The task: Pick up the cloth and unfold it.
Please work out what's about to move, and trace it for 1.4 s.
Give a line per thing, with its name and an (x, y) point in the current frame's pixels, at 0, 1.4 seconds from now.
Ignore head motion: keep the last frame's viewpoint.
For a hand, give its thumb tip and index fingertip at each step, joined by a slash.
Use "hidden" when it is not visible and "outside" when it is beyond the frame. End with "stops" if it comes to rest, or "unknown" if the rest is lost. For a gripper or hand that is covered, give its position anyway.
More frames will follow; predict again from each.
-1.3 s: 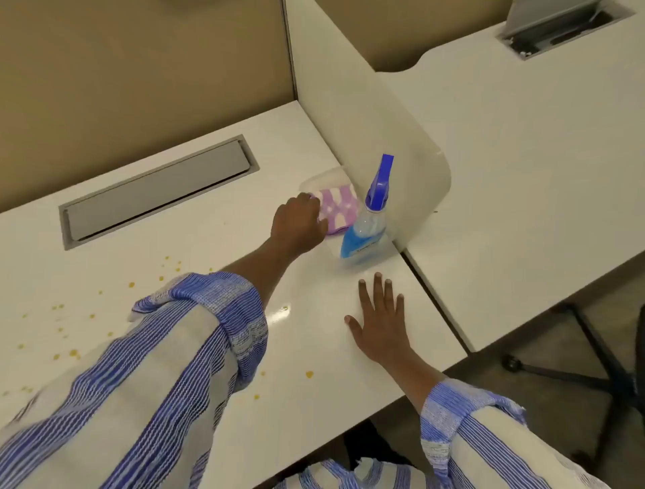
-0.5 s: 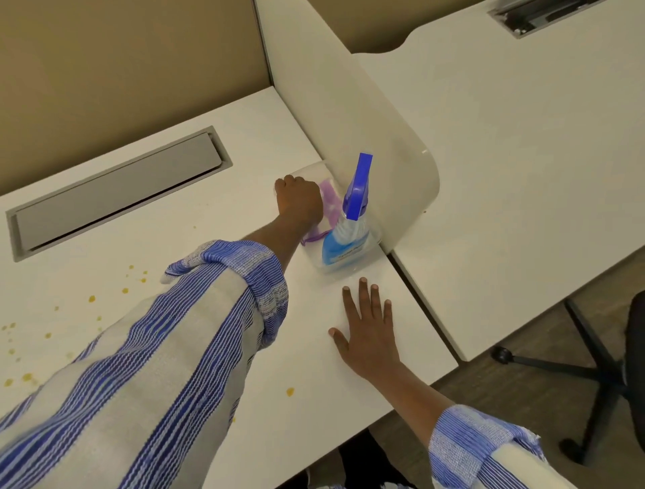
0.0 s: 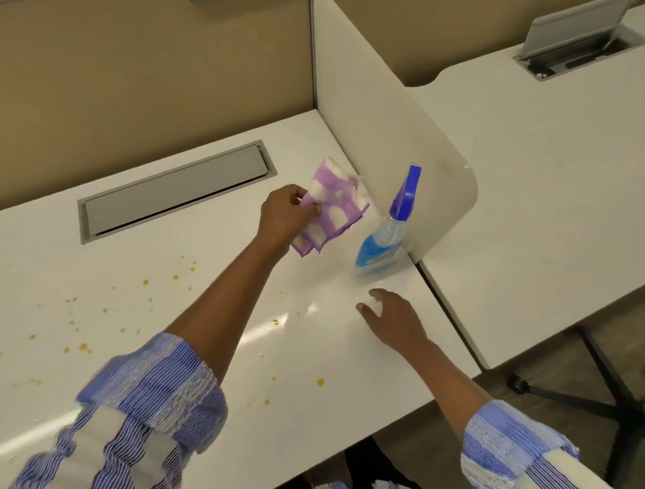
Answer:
purple and white patterned cloth: (331, 206) (218, 301)
left hand: (316, 208)/(311, 205) (175, 273)/(234, 256)
right hand: (360, 304)/(370, 292) (261, 347)/(261, 330)

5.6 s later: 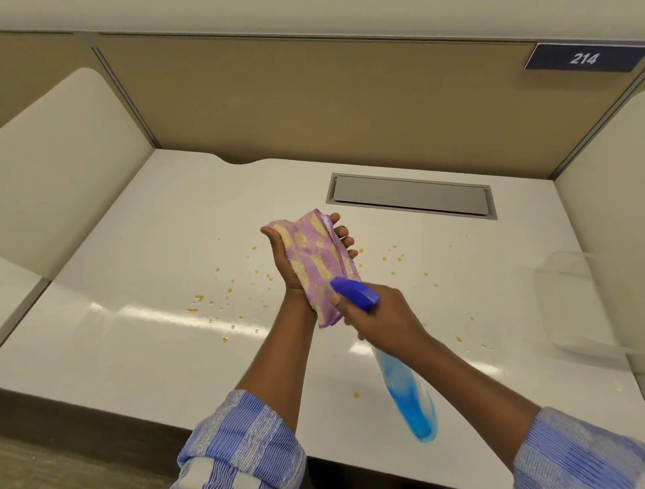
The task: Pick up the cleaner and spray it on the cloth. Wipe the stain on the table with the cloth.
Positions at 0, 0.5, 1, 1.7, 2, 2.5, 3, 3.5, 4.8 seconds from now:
purple and white patterned cloth: hidden (351, 274) (411, 301) (433, 309) (431, 326) (475, 390) (472, 407) (473, 340) (410, 403)
spray bottle of blue cleaner: (393, 365) (447, 342) (621, 360) (637, 344) stops
right hand: (331, 295)/(344, 306) (447, 282)/(443, 280) outside outside (547, 353)/(556, 348) (506, 368)/(505, 354) (438, 400)/(463, 367) (449, 333)/(463, 307) (384, 406)/(391, 364)

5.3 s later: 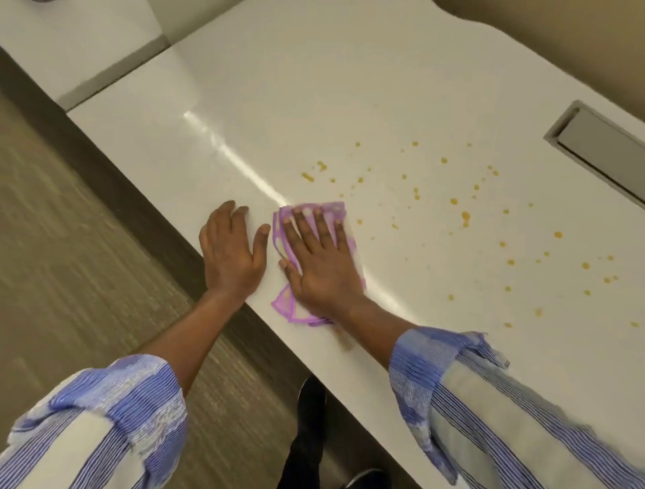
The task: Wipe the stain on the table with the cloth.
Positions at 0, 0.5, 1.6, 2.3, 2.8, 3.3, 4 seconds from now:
purple and white patterned cloth: (313, 262) (286, 150) (347, 296) (632, 398) (535, 395) (546, 263) outside
left hand: (262, 224)/(243, 214) (266, 224)/(241, 211) (265, 224)/(242, 212) (385, 337)/(358, 306) (381, 335)/(357, 303) stops
right hand: (285, 260)/(291, 220) (266, 149)/(266, 120) (323, 297)/(324, 259) (608, 358)/outside (519, 383)/(516, 344) (537, 249)/(546, 224) outside

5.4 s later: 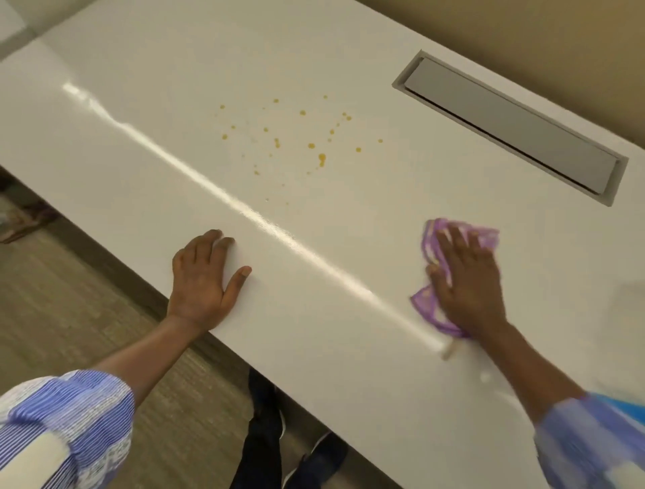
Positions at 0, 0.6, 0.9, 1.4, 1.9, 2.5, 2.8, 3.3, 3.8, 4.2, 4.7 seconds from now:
purple and white patterned cloth: (457, 275) (297, 241) (424, 178) (272, 192) (378, 178) (453, 292) (401, 426) (423, 408) (387, 324) (438, 201) (414, 165)
left hand: (244, 266)/(228, 247) (244, 266)/(227, 246) (244, 265)/(228, 246) (243, 264)/(228, 246) (242, 263)/(227, 244) (244, 267)/(225, 246) (327, 360)/(315, 317) (328, 370)/(321, 326) (311, 337)/(305, 298) (243, 242)/(236, 218) (168, 193)/(157, 179)
right hand: (434, 267)/(441, 240) (279, 248)/(272, 214) (405, 164)/(412, 154) (252, 191)/(246, 161) (348, 170)/(363, 145) (428, 279)/(444, 247) (373, 420)/(370, 372) (396, 403)/(396, 357) (369, 329)/(354, 296) (424, 182)/(452, 167) (400, 153)/(411, 135)

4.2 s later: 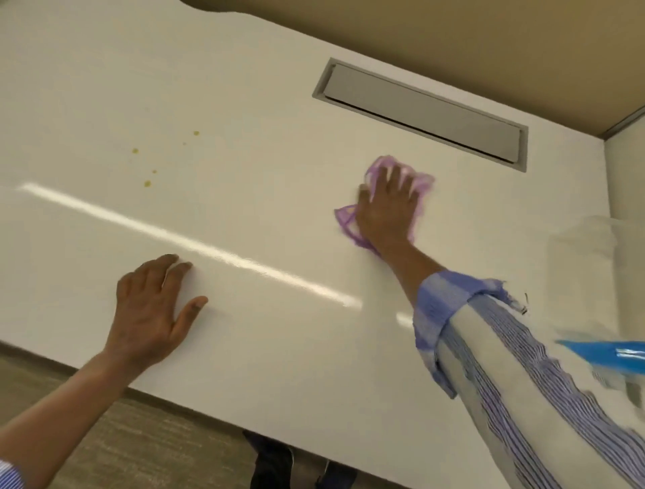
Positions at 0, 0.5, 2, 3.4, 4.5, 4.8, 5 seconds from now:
purple and white patterned cloth: (385, 202) (354, 171) (226, 112) (8, 195) (233, 203) (314, 273) (408, 247)
left hand: (199, 296)/(183, 270) (94, 264)/(75, 249) (65, 258)/(52, 256) (68, 260)/(49, 254) (63, 261)/(41, 254) (222, 329)/(203, 304) (276, 361)/(251, 330)
right hand: (368, 187)/(389, 167) (337, 162)/(343, 142) (199, 102)/(213, 85) outside (208, 200)/(208, 168) (304, 276)/(286, 250) (390, 239)/(408, 215)

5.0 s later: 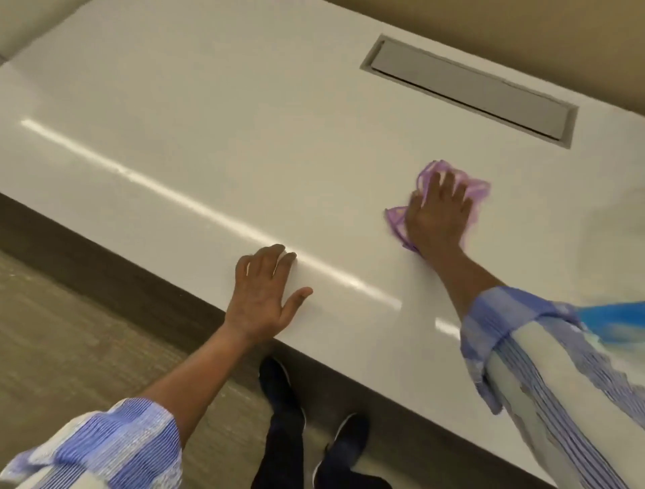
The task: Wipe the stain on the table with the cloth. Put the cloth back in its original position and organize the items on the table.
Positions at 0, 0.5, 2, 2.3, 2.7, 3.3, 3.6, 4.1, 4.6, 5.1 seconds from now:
purple and white patterned cloth: (437, 205) (507, 349) (344, 423) (453, 388) (561, 352) outside outside outside outside outside
spray bottle of blue cleaner: (617, 321) (617, 321) (617, 321) (617, 321) (617, 321) (617, 321) (617, 321) (617, 321) outside outside
left hand: (305, 284)/(286, 260) (305, 282)/(286, 260) (364, 340)/(372, 385) (473, 373)/(464, 362) (552, 277)/(495, 280) outside outside outside outside (632, 241)/(622, 215)
right hand: (420, 195)/(440, 175) (492, 336)/(506, 307) (368, 361)/(368, 328) (502, 399)/(529, 342) (628, 369)/(644, 310) outside outside outside outside outside

